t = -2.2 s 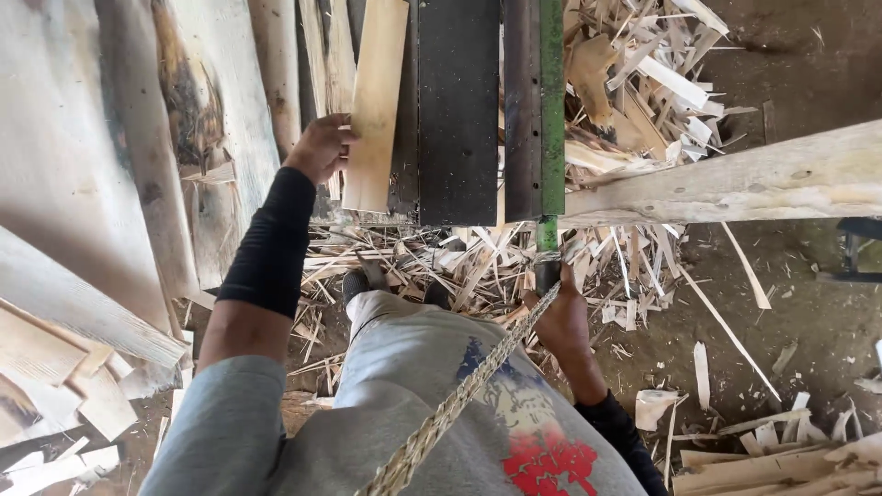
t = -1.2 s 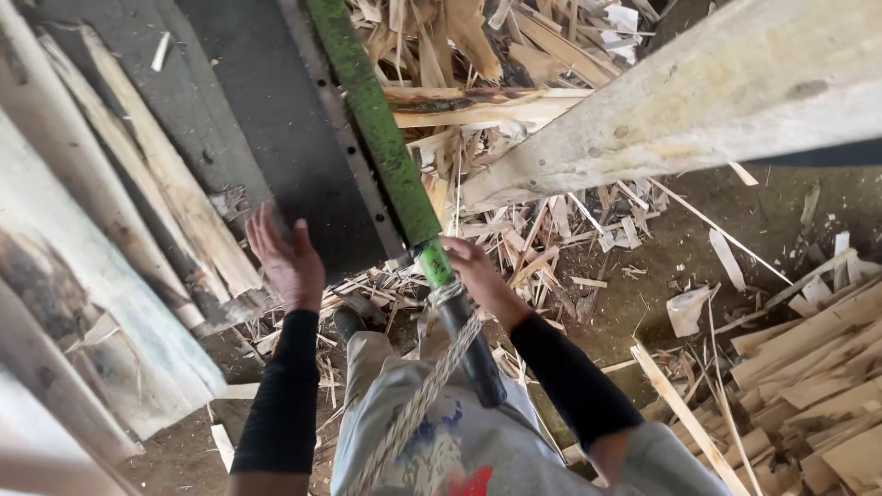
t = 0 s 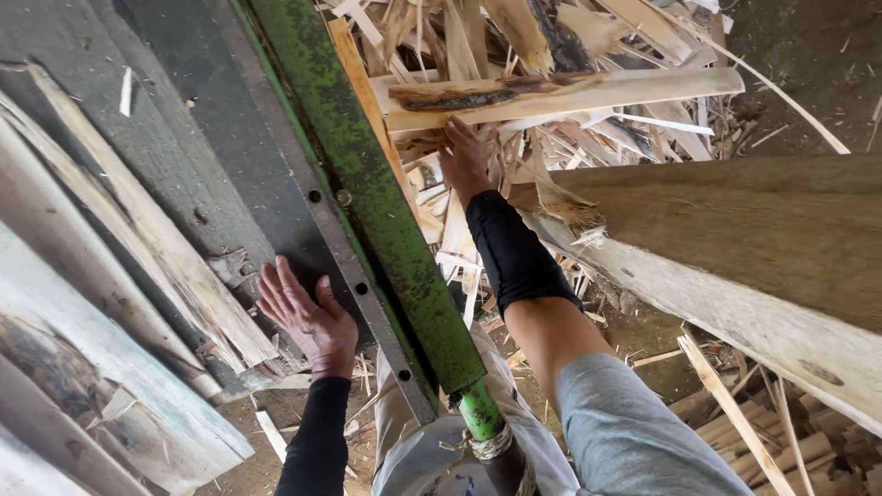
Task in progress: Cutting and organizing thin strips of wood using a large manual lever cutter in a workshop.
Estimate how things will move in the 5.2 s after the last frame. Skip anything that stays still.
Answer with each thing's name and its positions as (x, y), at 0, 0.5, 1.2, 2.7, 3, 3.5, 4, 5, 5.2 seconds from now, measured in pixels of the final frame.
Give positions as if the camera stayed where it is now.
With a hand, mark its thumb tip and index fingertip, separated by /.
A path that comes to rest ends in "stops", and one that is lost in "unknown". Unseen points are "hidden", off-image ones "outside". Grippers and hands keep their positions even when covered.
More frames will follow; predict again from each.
green lever cutter blade arm: (365, 207) (365, 207) (365, 207) (365, 207) (365, 207) (439, 193) (447, 163) (452, 175) (439, 152)
yellowish wood strip: (558, 96) (554, 92) (553, 40) outside outside (207, 445) (227, 446) (272, 379) (244, 395)
left hand: (324, 275)/(277, 258) (327, 275)/(286, 255) (327, 290)/(291, 266) outside (144, 407)/(149, 384) (228, 375)/(232, 361) (191, 399)/(195, 383) (254, 319)/(255, 304) (254, 325)/(256, 311)
right hand: (448, 122)/(450, 115) (474, 121)/(505, 98) (522, 174)/(544, 148) (298, 437)/(265, 391) (500, 427)/(498, 391) outside/(472, 488) (482, 487)/(490, 438) (485, 452)/(515, 394) (482, 397)/(485, 368)

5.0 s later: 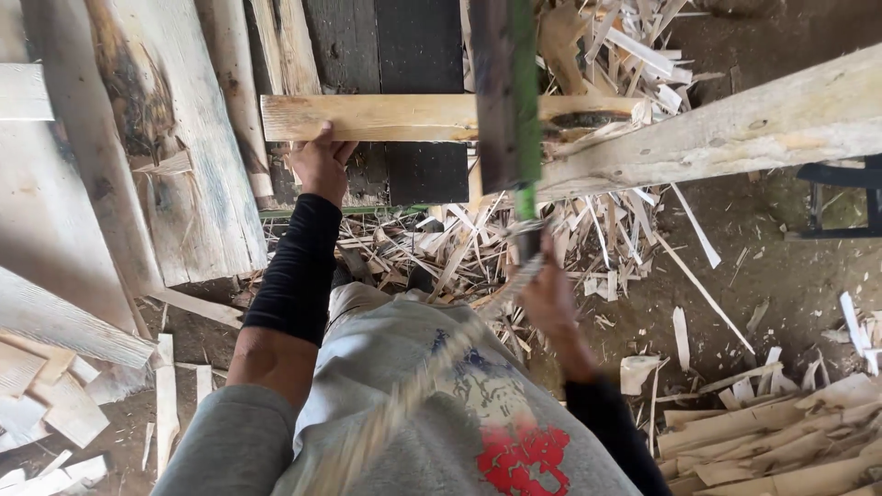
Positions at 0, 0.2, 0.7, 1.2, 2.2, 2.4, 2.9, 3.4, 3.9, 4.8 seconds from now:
green lever cutter blade arm: (507, 96) (486, 93) (504, 81) (509, 80) (489, 85) (493, 88) (483, 101) (482, 97) (496, 73) (519, 17)
yellowish wood strip: (393, 117) (362, 121) (400, 118) (412, 121) (439, 65) (441, 68) (439, 76) (440, 70) (338, 66) (412, 3)
left hand: (324, 121)/(322, 115) (321, 126)/(321, 121) (361, 177)/(363, 174) (368, 182)/(364, 188) (444, 142)/(421, 94) (442, 141)/(423, 92) (445, 140)/(422, 94) (441, 141)/(426, 89) (357, 157)/(332, 116) (411, 91)/(402, 70)
right hand: (511, 267)/(545, 224) (487, 264)/(499, 236) (504, 259)/(527, 230) (518, 268)/(521, 239) (508, 275)/(526, 226) (501, 262)/(530, 222) (488, 261)/(513, 228) (481, 269)/(505, 234) (489, 268)/(508, 228) (492, 108)/(492, 106)

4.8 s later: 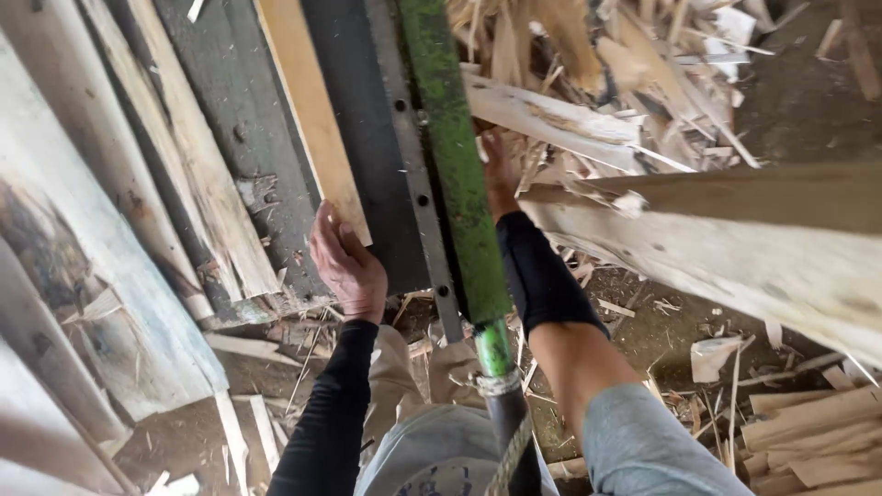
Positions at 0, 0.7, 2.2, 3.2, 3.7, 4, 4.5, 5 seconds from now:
yellowish wood strip: (314, 117) (321, 108) (317, 106) (325, 187) outside hidden hidden hidden
wood offcut with dark knot: (551, 121) (569, 127) (485, 81) hidden hidden hidden hidden hidden
left hand: (343, 227)/(326, 204) (348, 214)/(325, 192) (350, 211)/(326, 187) (320, 259)/(319, 249) outside outside (65, 457)/(38, 489) outside/(54, 488)
right hand: (486, 141)/(490, 129) (499, 127)/(509, 126) (481, 160)/(488, 151) (451, 322)/(448, 319) (433, 328)/(431, 319) (354, 399)/(354, 372) (162, 425)/(156, 370) (131, 474)/(112, 419)

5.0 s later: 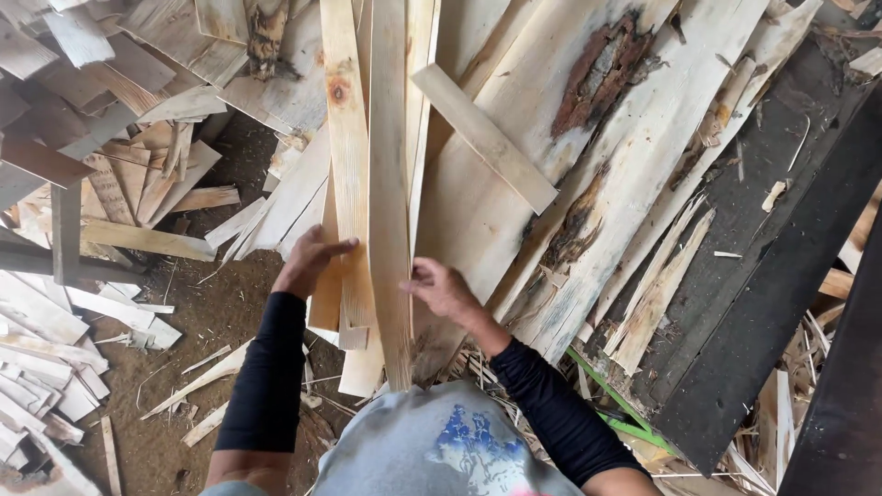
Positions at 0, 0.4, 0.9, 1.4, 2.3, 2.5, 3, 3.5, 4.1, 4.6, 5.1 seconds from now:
short pale wood strip: (484, 138) (497, 126) (497, 152) (459, 203) (524, 334) (521, 351) (543, 369) (352, 271) hidden hidden hidden
bundle of long wood strips: (375, 172) (383, 171) (400, 239) (403, 238) (467, 252) (451, 239) (473, 211) (322, 109) outside stops
long narrow wood strip: hidden hidden hidden hidden (366, 274) (366, 274) (366, 274) (366, 274) (366, 274) (366, 274) (392, 119)
left hand: (353, 235)/(344, 230) (355, 249)/(359, 237) (380, 287)/(376, 284) (389, 292)/(379, 298) (481, 339)/(496, 343) (459, 314)/(482, 316) (486, 339)/(502, 313) (320, 260)/(340, 242) (18, 248)/outside (253, 271)/(252, 259) (360, 281)/(359, 258)
right hand: (404, 280)/(421, 245) (516, 187)/(544, 155) (514, 180)/(537, 147) (475, 253)/(482, 244) (532, 406)/(534, 365) (528, 425)/(537, 378) (562, 459)/(569, 400) (448, 372)/(453, 310) (211, 294)/(204, 252) (415, 286)/(440, 255) (429, 290)/(461, 253)

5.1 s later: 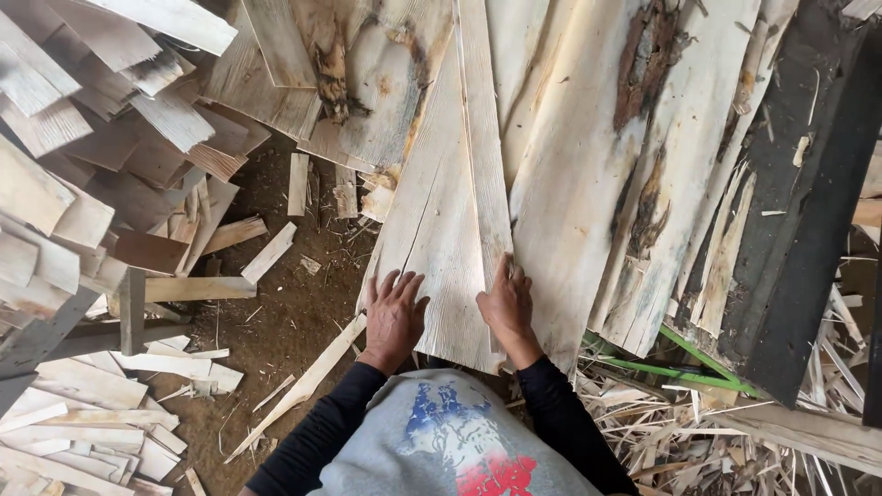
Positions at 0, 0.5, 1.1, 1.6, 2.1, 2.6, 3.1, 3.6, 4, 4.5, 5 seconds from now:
long narrow wood strip: (484, 138) (501, 181) (475, 187) (241, 218) outside outside hidden hidden hidden hidden hidden
wide split veneer sheet: (434, 207) (434, 207) (434, 207) (434, 207) (434, 207) (434, 207) (434, 207) (487, 176) (570, 184) (595, 194) (645, 247)
left hand: (423, 299)/(418, 276) (481, 220)/(472, 219) (492, 214)/(484, 192) (222, 176)/(191, 130) (253, 385)/(239, 370) (364, 360)/(354, 339) (372, 336)/(346, 298) (375, 271)/(359, 265) (413, 263)/(418, 271) (451, 280)/(446, 266) (512, 343)/(517, 320)
right hand: (484, 294)/(510, 253) (517, 333)/(509, 300) (512, 349)/(528, 310) (405, 333)/(404, 285) (276, 419)/(256, 389) (393, 372)/(387, 346) (478, 328)/(493, 305) (471, 328)/(482, 317) (563, 331)/(555, 305) (494, 367)/(533, 316) (513, 314)/(502, 288)

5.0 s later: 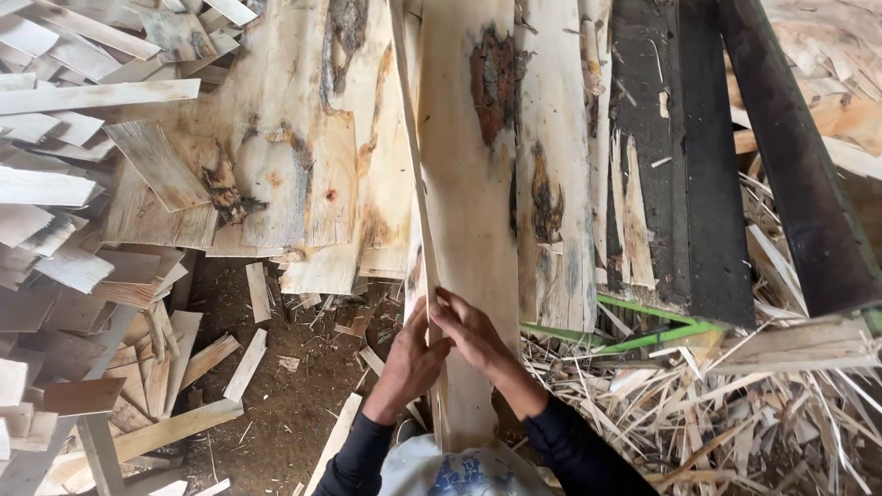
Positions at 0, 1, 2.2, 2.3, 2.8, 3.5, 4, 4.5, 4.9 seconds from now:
green lever cutter blade arm: (792, 158) (792, 158) (763, 186) (761, 188) (755, 192) (748, 194) (742, 208) (718, 221) (683, 223)
wide split veneer sheet: (418, 193) (790, 275) (823, 227) (814, 227) (798, 222) (774, 209) (817, 208) (769, 214) (745, 219)
left hand: (448, 335)/(447, 314) (539, 363)/(539, 338) (600, 354)/(592, 341) (601, 354)/(591, 342) (605, 333)/(597, 317) (584, 300)/(602, 312) (631, 316)/(616, 308) (609, 327)/(597, 322) (593, 331)/(580, 320)
right hand: (434, 309)/(428, 294) (693, 315)/(683, 293) (821, 367)/(790, 351) (801, 367)/(790, 338) (804, 371)/(801, 334) (801, 370)/(798, 339) (787, 378)/(786, 349) (768, 373)/(765, 356) (693, 390)/(699, 373)

